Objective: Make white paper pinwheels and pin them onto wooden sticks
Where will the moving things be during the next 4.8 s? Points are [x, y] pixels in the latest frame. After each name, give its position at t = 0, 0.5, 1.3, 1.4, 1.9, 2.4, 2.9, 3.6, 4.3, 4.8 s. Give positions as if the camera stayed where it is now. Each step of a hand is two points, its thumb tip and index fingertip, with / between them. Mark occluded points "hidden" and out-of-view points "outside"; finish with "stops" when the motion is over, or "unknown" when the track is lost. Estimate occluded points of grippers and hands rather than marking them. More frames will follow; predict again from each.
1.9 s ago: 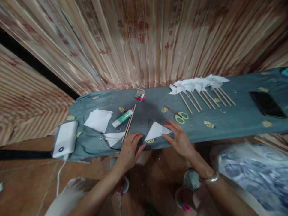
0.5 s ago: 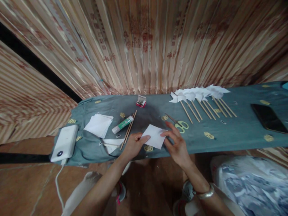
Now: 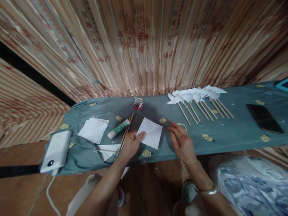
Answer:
creased white paper square: [149, 133] [148, 131] [135, 124] [135, 123] [136, 124] [138, 125] [137, 125] [137, 126] [139, 127] [140, 128]
green-handled scissors: [175, 125] [174, 126] [159, 145] [155, 148] [151, 150] stops
left hand: [145, 133]/[144, 138] [143, 131]/[141, 137] [131, 125]/[131, 126] [130, 124]/[130, 127] [131, 126]/[130, 132] [133, 127]/[129, 134] [133, 127]/[129, 134] [132, 126]/[129, 134] [135, 128]/[133, 134] [135, 129]/[134, 135]
right hand: [173, 134]/[167, 129] [178, 130]/[177, 126] [163, 150]/[153, 144] [157, 156]/[149, 147] [152, 159]/[145, 150] [150, 159]/[145, 150] [151, 159]/[145, 150] [149, 158]/[145, 151] stops

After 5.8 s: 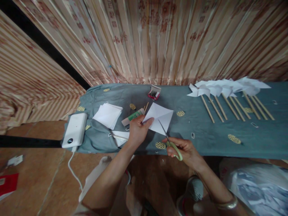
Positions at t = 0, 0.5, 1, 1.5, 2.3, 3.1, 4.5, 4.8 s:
creased white paper square: [158, 118] [153, 115] [175, 143] [175, 124] [156, 114] [157, 115] [159, 117] [159, 117]
green-handled scissors: [170, 142] [187, 147] [193, 130] [198, 121] [178, 140] [168, 147] stops
left hand: [153, 119]/[152, 123] [149, 117]/[148, 118] [170, 139]/[162, 143] [185, 143]/[178, 131] [160, 118]/[157, 117] [158, 120]/[155, 117] [161, 124]/[158, 123] [162, 124]/[159, 123]
right hand: [167, 148]/[163, 144] [191, 159]/[178, 151] [183, 139]/[185, 127] [182, 128]/[187, 123] [175, 144]/[167, 138] [165, 155]/[160, 149] stops

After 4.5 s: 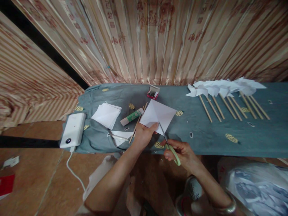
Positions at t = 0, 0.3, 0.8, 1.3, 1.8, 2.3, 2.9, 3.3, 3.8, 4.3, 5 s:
creased white paper square: [158, 116] [158, 117] [159, 117] [159, 118] [158, 118] [148, 112] [174, 137] [177, 133] [184, 126] [174, 125] [157, 113]
green-handled scissors: [168, 145] [168, 145] [169, 144] [168, 144] [168, 144] [174, 151] [199, 124] [200, 122] [212, 120] [201, 119] [176, 145]
left hand: [159, 123]/[157, 123] [160, 123]/[157, 122] [160, 125]/[158, 129] [160, 125]/[158, 129] [160, 123]/[158, 121] [151, 114]/[148, 109] [174, 138]/[172, 138] [173, 137]/[172, 140] [167, 132]/[166, 136] [174, 126]/[174, 128] [155, 113]/[154, 112]
right hand: [163, 153]/[160, 148] [163, 153]/[160, 147] [163, 152]/[161, 147] [163, 153]/[162, 147] [162, 152]/[161, 148] [171, 159]/[166, 154] [183, 130]/[185, 122] [186, 125]/[190, 121] [198, 122]/[202, 118] [187, 120]/[190, 117] [174, 152]/[166, 147]

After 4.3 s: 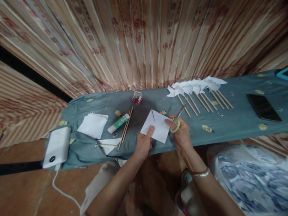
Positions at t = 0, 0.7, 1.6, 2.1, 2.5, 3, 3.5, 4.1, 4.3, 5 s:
creased white paper square: [157, 126] [140, 118] [141, 119] [141, 119] [141, 118] [141, 119] [143, 119] stops
green-handled scissors: [177, 118] [159, 144] [157, 143] [157, 143] [157, 143] stops
left hand: [155, 127]/[157, 129] [137, 118]/[138, 116] [139, 119]/[139, 117] [139, 119]/[140, 118] [138, 119]/[139, 118] [139, 119]/[139, 118] [141, 120]/[141, 119] stops
right hand: [166, 120]/[169, 117] [156, 151]/[151, 148] [154, 150]/[152, 149] [154, 151]/[152, 148] [153, 152]/[152, 149] [152, 153]/[152, 148] [152, 151]/[152, 147] [151, 150]/[152, 145] stops

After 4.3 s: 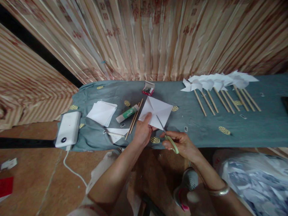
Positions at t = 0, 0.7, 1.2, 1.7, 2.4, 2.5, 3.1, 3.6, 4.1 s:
creased white paper square: [156, 113] [155, 113] [147, 108] [166, 125] [170, 131] [170, 130] [176, 126] [161, 114] [152, 111]
green-handled scissors: [167, 136] [167, 136] [169, 140] [195, 121] [194, 122] [195, 122] [202, 120] [183, 117] [171, 125]
left hand: [154, 112]/[153, 114] [153, 112]/[153, 113] [145, 108]/[144, 107] [165, 123]/[163, 122] [169, 131]/[164, 126] [167, 129]/[163, 126] [155, 121]/[153, 123] [176, 130]/[173, 123] [153, 114]/[151, 111]
right hand: [161, 144]/[161, 140] [160, 143]/[161, 140] [166, 151]/[165, 146] [181, 125]/[183, 120] [181, 128]/[183, 122] [181, 128]/[183, 122] [187, 126]/[190, 119] [169, 120]/[175, 116] [164, 126]/[162, 126]

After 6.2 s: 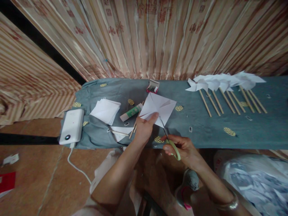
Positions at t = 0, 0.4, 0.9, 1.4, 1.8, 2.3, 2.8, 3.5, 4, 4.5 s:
creased white paper square: [158, 109] [157, 110] [160, 112] [161, 112] [161, 112] [161, 112] [154, 109] [171, 119] stops
green-handled scissors: [169, 140] [169, 139] [170, 139] [171, 138] [171, 138] [171, 137] [181, 142] [198, 113] [201, 115] [201, 115]
left hand: [159, 113]/[157, 108] [159, 115]/[157, 111] [162, 117]/[161, 114] [163, 118]/[161, 117] [162, 118]/[161, 114] [163, 118]/[161, 114] [157, 114]/[155, 110] [167, 124]/[170, 114] [171, 131]/[174, 124] [171, 130]/[173, 124]
right hand: [163, 148]/[161, 143] [163, 148]/[161, 142] [164, 146]/[163, 143] [164, 145]/[162, 142] [164, 144]/[163, 141] [164, 144]/[163, 141] [178, 149]/[179, 141] [197, 119]/[204, 114] [181, 116]/[186, 109] [182, 118]/[187, 109]

